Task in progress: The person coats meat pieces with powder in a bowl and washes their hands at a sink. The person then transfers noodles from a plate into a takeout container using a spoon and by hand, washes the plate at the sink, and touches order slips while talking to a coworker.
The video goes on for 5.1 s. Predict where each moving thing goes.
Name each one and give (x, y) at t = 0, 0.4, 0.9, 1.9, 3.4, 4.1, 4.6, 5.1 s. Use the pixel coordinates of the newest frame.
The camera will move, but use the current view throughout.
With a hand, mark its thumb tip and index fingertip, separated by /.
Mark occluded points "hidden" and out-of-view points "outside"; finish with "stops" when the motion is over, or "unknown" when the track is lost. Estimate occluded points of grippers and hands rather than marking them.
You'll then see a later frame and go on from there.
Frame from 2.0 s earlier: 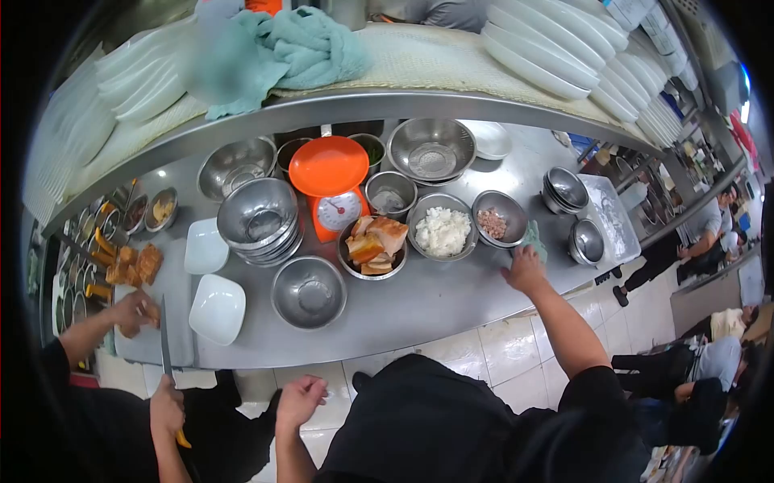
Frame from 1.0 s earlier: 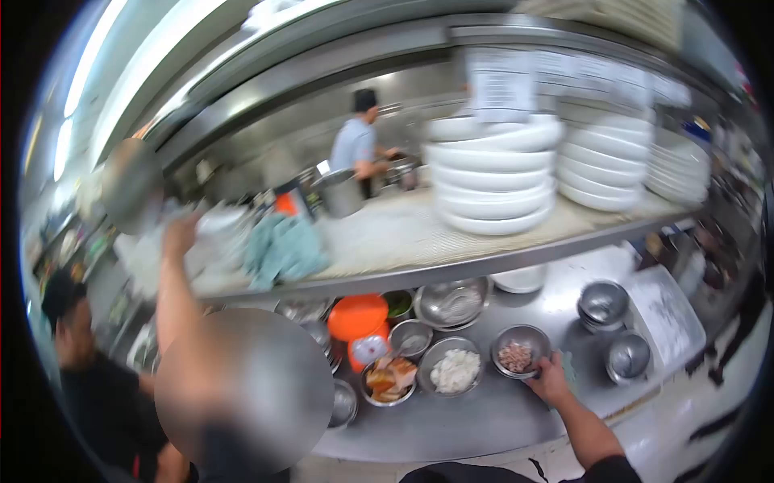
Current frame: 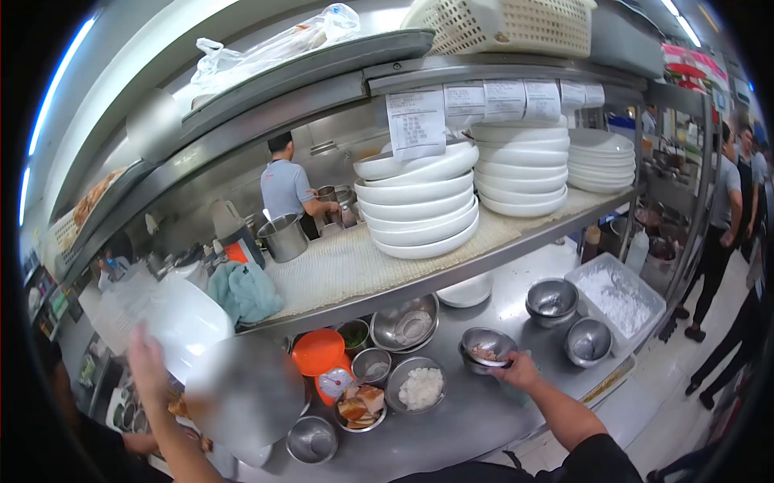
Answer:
steel bowl of pink meat pieces: (489, 350) (474, 368) (475, 372) (479, 355) stops
white square dish: (186, 326) (447, 434) (483, 392) (478, 376) stops
left hand: (151, 341)/(144, 323) (421, 446)/(417, 440) (464, 397)/(454, 392) (370, 480)/(361, 472) (427, 473)/(410, 472) stops
right hand: (489, 374)/(502, 365) (495, 398)/(500, 381) (511, 386)/(512, 362) (452, 285)/(456, 257) (503, 148)/(518, 107) (492, 176)/(503, 133) (498, 143)/(490, 141) (504, 111)/(498, 126)

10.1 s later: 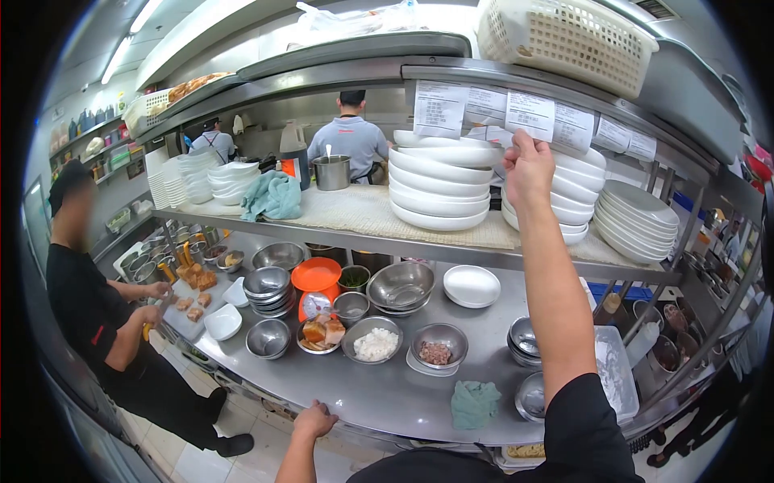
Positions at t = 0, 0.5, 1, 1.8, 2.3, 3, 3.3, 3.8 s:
steel bowl of pink meat pieces: (439, 345) (439, 345) (439, 345) (439, 345) (460, 341) (479, 325) (479, 325) hidden
white square dish: (431, 366) (431, 366) (431, 366) (431, 366) (441, 355) (471, 344) (471, 344) hidden
small green cloth: (475, 403) (475, 403) (466, 407) (378, 400) (378, 400) (372, 392) hidden hidden
steel bowl of white chunks: (373, 341) (373, 341) (373, 341) (373, 341) (397, 340) (429, 327) (429, 327) hidden
left hand: (337, 417)/(325, 413) (334, 416)/(323, 411) (282, 381)/(276, 378) (302, 367)/(306, 373) (379, 350)/(375, 345) (406, 410)/(405, 389) (373, 366)/(376, 351) (501, 470)/(510, 459)
right hand: (519, 128)/(520, 136) (442, 265)/(440, 265) (454, 391)/(474, 371) (439, 367)/(464, 370) (474, 346)/(473, 354) (459, 388)/(457, 391) (457, 432)/(457, 433) unknown

